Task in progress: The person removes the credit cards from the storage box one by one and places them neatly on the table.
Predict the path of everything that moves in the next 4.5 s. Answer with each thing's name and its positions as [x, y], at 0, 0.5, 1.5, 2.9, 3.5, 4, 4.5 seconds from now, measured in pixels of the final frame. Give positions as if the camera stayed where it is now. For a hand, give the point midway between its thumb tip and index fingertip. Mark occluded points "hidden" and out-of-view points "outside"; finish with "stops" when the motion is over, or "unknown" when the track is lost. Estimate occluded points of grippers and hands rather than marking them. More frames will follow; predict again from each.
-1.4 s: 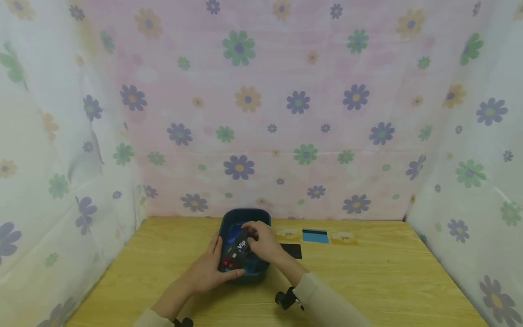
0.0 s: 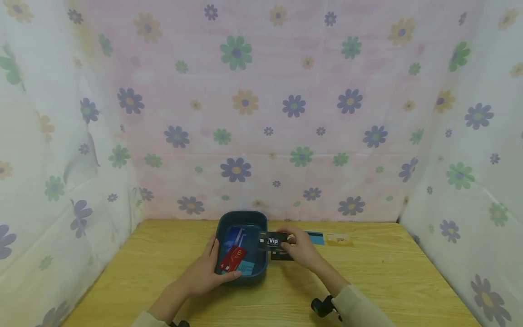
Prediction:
black VIP card: [273, 242] [285, 243] [309, 247] [315, 252] stops
right hand: [274, 237] [287, 238] [311, 243] [315, 251] stops

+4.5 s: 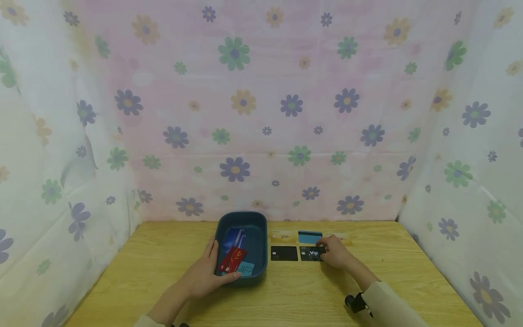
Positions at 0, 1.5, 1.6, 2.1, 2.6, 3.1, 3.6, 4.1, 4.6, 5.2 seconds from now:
right hand: [313, 251] [287, 247] [284, 247] [269, 246] [252, 245] [236, 248] [226, 250] [226, 254] [229, 258] [230, 249]

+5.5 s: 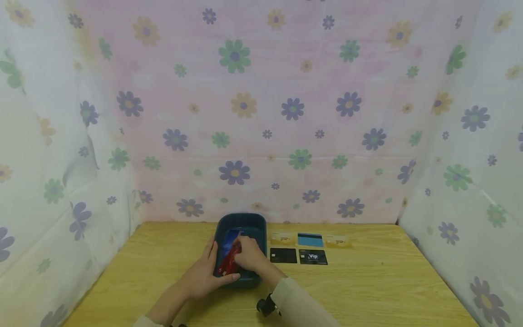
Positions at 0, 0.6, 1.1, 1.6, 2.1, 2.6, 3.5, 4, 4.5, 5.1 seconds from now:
red VIP card: [230, 258] [234, 255] [247, 252] [260, 247] [268, 246] [279, 246] [307, 250] [327, 254] [340, 254] [345, 258]
right hand: [229, 252] [232, 244] [245, 240] [259, 238] [269, 240] [281, 241] [310, 245] [328, 249] [343, 250] [344, 253]

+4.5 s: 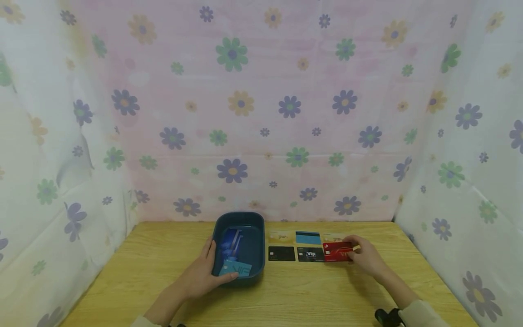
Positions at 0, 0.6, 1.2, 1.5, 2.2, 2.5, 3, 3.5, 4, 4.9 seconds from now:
right hand: [340, 247] [341, 251] [338, 251] [337, 250] [336, 251] [336, 251] [334, 248] [311, 245] [288, 246] [253, 249]

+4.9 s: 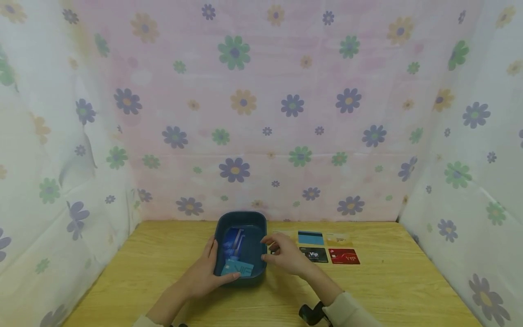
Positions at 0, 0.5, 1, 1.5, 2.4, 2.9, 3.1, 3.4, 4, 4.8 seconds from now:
light blue chip card: [238, 268] [238, 268] [238, 268] [235, 266] [231, 264] [231, 256] [231, 254] [231, 254] [239, 249] [264, 248]
right hand: [255, 249] [244, 250] [230, 256] [234, 265] [226, 260] [225, 249] [227, 246] [227, 246] [237, 241] [261, 241]

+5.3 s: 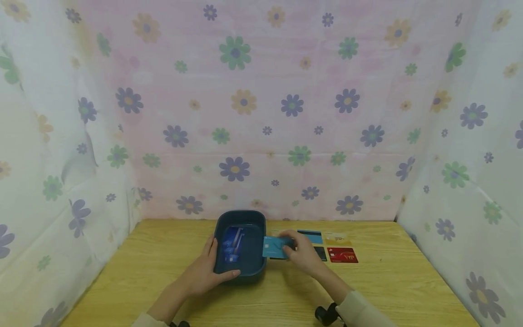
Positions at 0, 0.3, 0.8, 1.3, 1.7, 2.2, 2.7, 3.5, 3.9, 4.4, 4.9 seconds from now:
light blue chip card: [277, 248] [284, 251] [285, 265] [286, 272] stops
right hand: [274, 241] [280, 245] [283, 261] [281, 270] [280, 271] [280, 273] [279, 266] [252, 247] [241, 244] [232, 239] [231, 238]

